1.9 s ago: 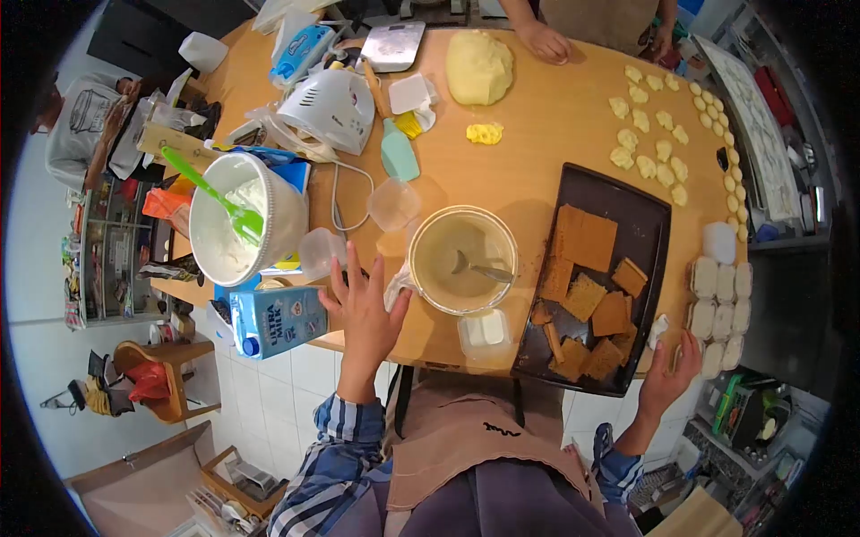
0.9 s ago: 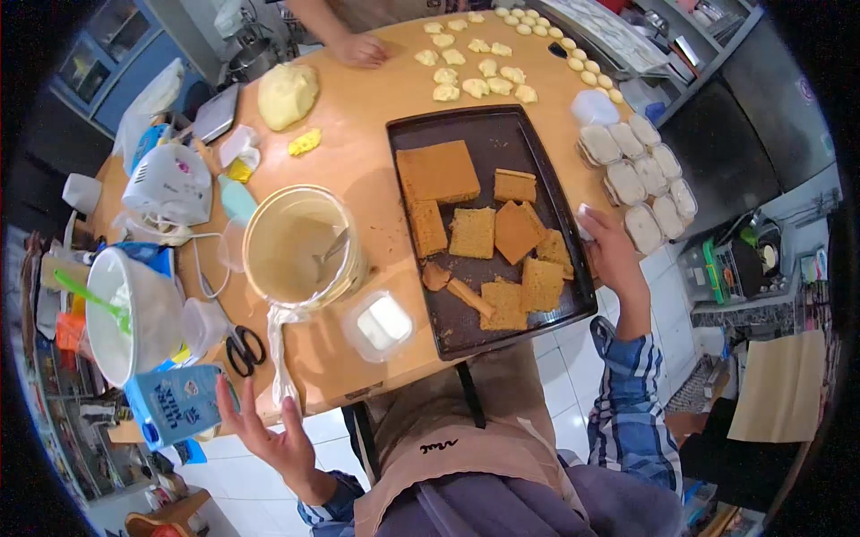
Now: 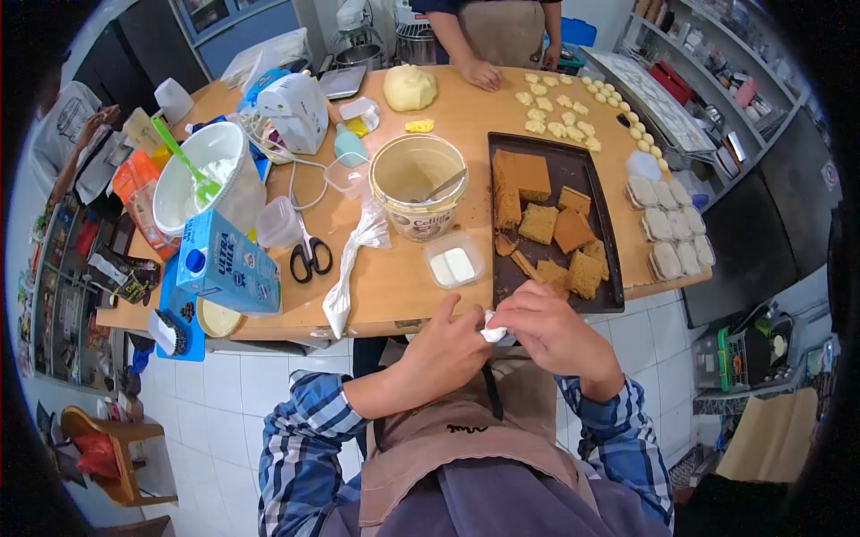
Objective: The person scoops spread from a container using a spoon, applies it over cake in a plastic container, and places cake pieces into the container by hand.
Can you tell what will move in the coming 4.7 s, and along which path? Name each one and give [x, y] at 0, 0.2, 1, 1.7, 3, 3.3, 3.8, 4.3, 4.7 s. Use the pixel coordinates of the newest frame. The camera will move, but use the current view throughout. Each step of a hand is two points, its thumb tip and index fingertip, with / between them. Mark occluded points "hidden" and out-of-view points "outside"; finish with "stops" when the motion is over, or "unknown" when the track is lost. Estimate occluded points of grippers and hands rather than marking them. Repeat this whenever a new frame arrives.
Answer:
crumpled white tissue: [494, 328] [508, 329] [504, 327] [647, 231] [625, 229] stops
left hand: [481, 353]/[482, 345] [476, 359]/[483, 346] [498, 350]/[498, 317] [434, 316]/[424, 281] [404, 316]/[396, 295] [338, 320]/[319, 301] [335, 334]/[308, 312] [329, 330]/[303, 309] [325, 345]/[298, 325]
right hand: [515, 330]/[498, 326] [527, 329]/[512, 326] [512, 333]/[514, 330] [651, 246]/[651, 244] [642, 289]/[644, 280] [628, 294]/[630, 285] [602, 287]/[604, 276] [479, 294]/[479, 274] [317, 230]/[317, 223]

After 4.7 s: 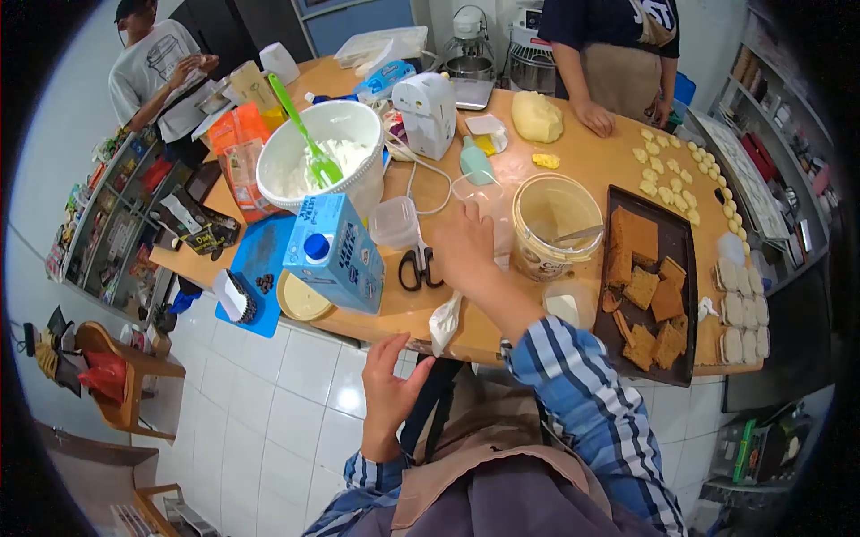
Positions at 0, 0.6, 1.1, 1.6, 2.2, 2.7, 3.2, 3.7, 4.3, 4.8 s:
small clear plastic container: [477, 193] [433, 281] [502, 325] [494, 240] [521, 224] [543, 228] [533, 229] [509, 229] [491, 251] [504, 246]
metal spoon: [575, 235] [575, 235] [575, 235] hidden hidden hidden hidden [580, 218] [600, 184] [604, 183]
left hand: [429, 362]/[407, 336] [402, 365]/[419, 318] [477, 329]/[499, 289] [458, 221]/[517, 216] [489, 201]/[547, 202] [515, 208]/[563, 207] [504, 210]/[555, 207] [474, 216]/[528, 211] [448, 241]/[508, 235] [468, 238]/[512, 233]
right hand: [447, 244]/[446, 236] [452, 354]/[448, 329] [608, 293]/[606, 286] [582, 231]/[579, 224] [599, 233]/[601, 226] [615, 240]/[616, 236] [615, 241]/[615, 239] [624, 213]/[625, 222] [654, 184]/[655, 194] [661, 181]/[660, 191]

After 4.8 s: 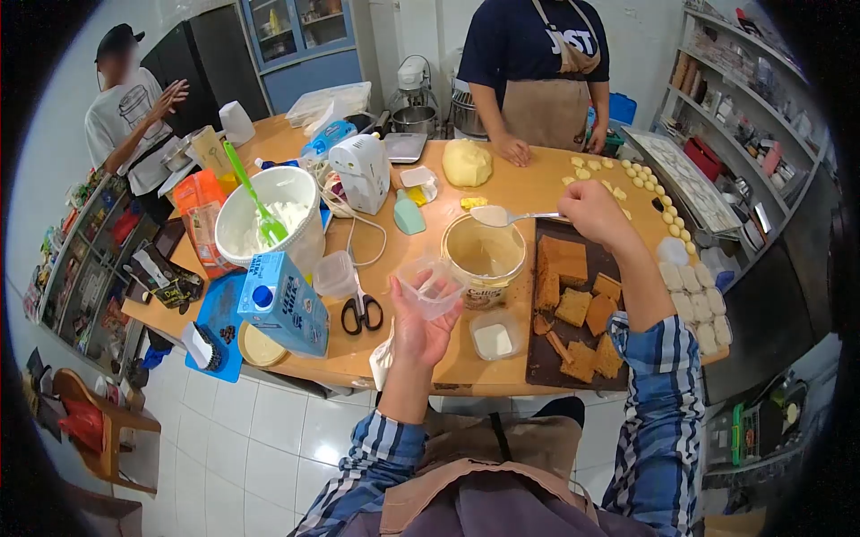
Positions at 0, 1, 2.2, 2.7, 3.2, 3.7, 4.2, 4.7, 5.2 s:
metal spoon: [511, 216] [506, 218] [459, 272] [462, 274] [460, 278] [481, 300] [475, 299] [472, 271] [497, 250]
left hand: [388, 281]/[429, 273] [405, 273]/[441, 267] [396, 283]/[441, 265] [396, 286]/[442, 266] [393, 290]/[437, 269] [401, 289]/[446, 267] [400, 287]/[442, 269] stops
right hand: [563, 204]/[567, 214] [563, 205]/[565, 212] [507, 291]/[511, 276] [507, 302]/[505, 285] [507, 314]/[502, 291] [511, 315]/[515, 298] [515, 311]/[514, 293] [537, 258]/[534, 257] [530, 231]/[532, 232]

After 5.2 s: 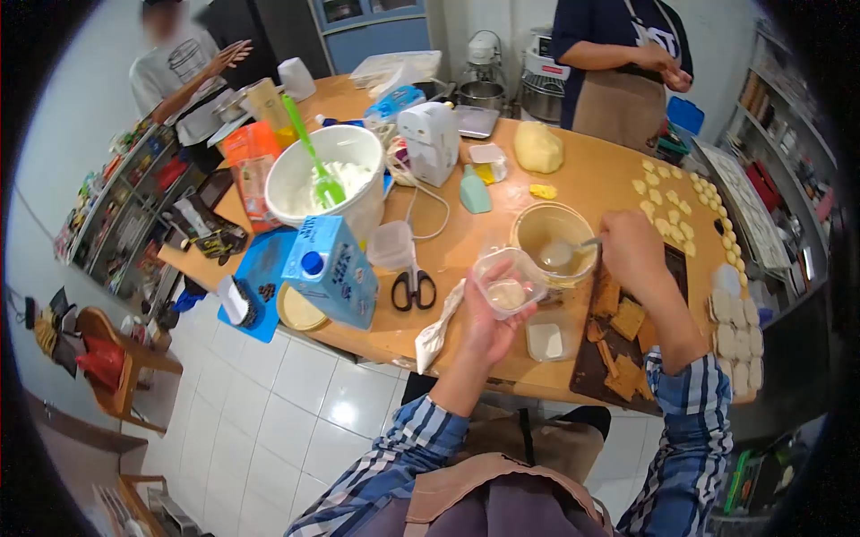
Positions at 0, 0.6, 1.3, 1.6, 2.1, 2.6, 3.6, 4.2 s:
small clear plastic container: [509, 282] [513, 281] [502, 283] [501, 285] [505, 284] [507, 284] [511, 326] [516, 332]
metal spoon: [570, 248] [578, 242] [586, 236] [588, 232] [591, 230] [573, 249] [536, 326] [530, 342]
left hand: [466, 271]/[507, 263] [471, 269]/[513, 262] [459, 273]/[503, 265] [459, 274]/[502, 267] [464, 271]/[507, 266] [466, 272]/[504, 269] [470, 308]/[521, 308] [477, 312]/[529, 314]
right hand: [608, 235]/[609, 236] [571, 247]/[572, 249] [635, 236]/[634, 243] [640, 232]/[639, 240] [642, 228]/[644, 237] [633, 239]/[627, 242] [579, 360]/[579, 340] [572, 371]/[571, 352]

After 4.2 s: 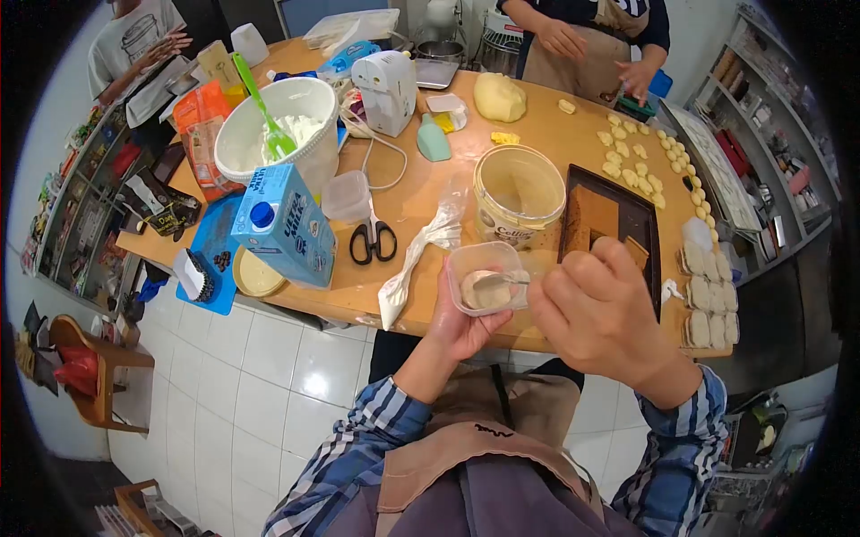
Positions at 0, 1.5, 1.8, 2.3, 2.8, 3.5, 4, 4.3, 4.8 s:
small clear plastic container: [485, 278] [490, 285] [491, 288] [485, 279] [480, 281] [478, 276] [486, 230] [484, 235] [453, 293]
metal spoon: [505, 281] [514, 279] [512, 284] [508, 278] [511, 265] [523, 258] [545, 204] [554, 172] [529, 207]
left hand: [442, 258]/[498, 258] [428, 255]/[492, 258] [428, 254]/[488, 257] [432, 259]/[485, 264] [432, 265]/[484, 262] [433, 257]/[486, 261] [434, 218]/[486, 216] [435, 223]/[486, 220] [410, 276]/[456, 267]
right hand: [555, 312]/[553, 290] [570, 319]/[570, 313] [567, 321]/[566, 312] [560, 315]/[561, 297] [573, 306]/[573, 277] [591, 279]/[593, 262] [607, 210]/[608, 211] [609, 191]/[605, 190] [555, 206]/[555, 199]

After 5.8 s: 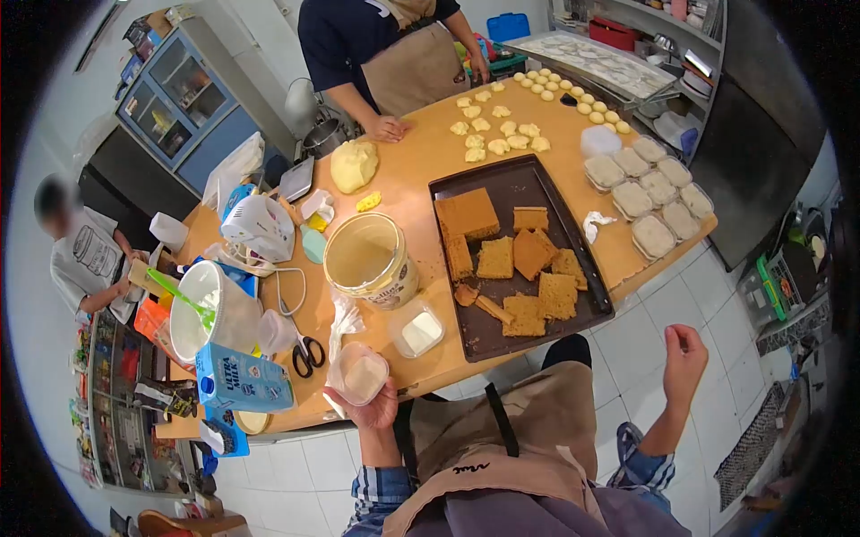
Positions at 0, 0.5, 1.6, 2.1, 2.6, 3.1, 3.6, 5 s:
left hand: [320, 390]/[356, 351] [318, 384]/[357, 348] [331, 366]/[370, 343] [329, 371]/[368, 347] [327, 371]/[366, 349] [328, 372]/[365, 348] [327, 372]/[364, 349] [322, 376]/[361, 347]
right hand: [670, 331]/[672, 329] [605, 306]/[608, 302] [582, 315]/[586, 313] [562, 312]/[565, 308] [570, 309]/[574, 307] [573, 312]/[578, 310] stops

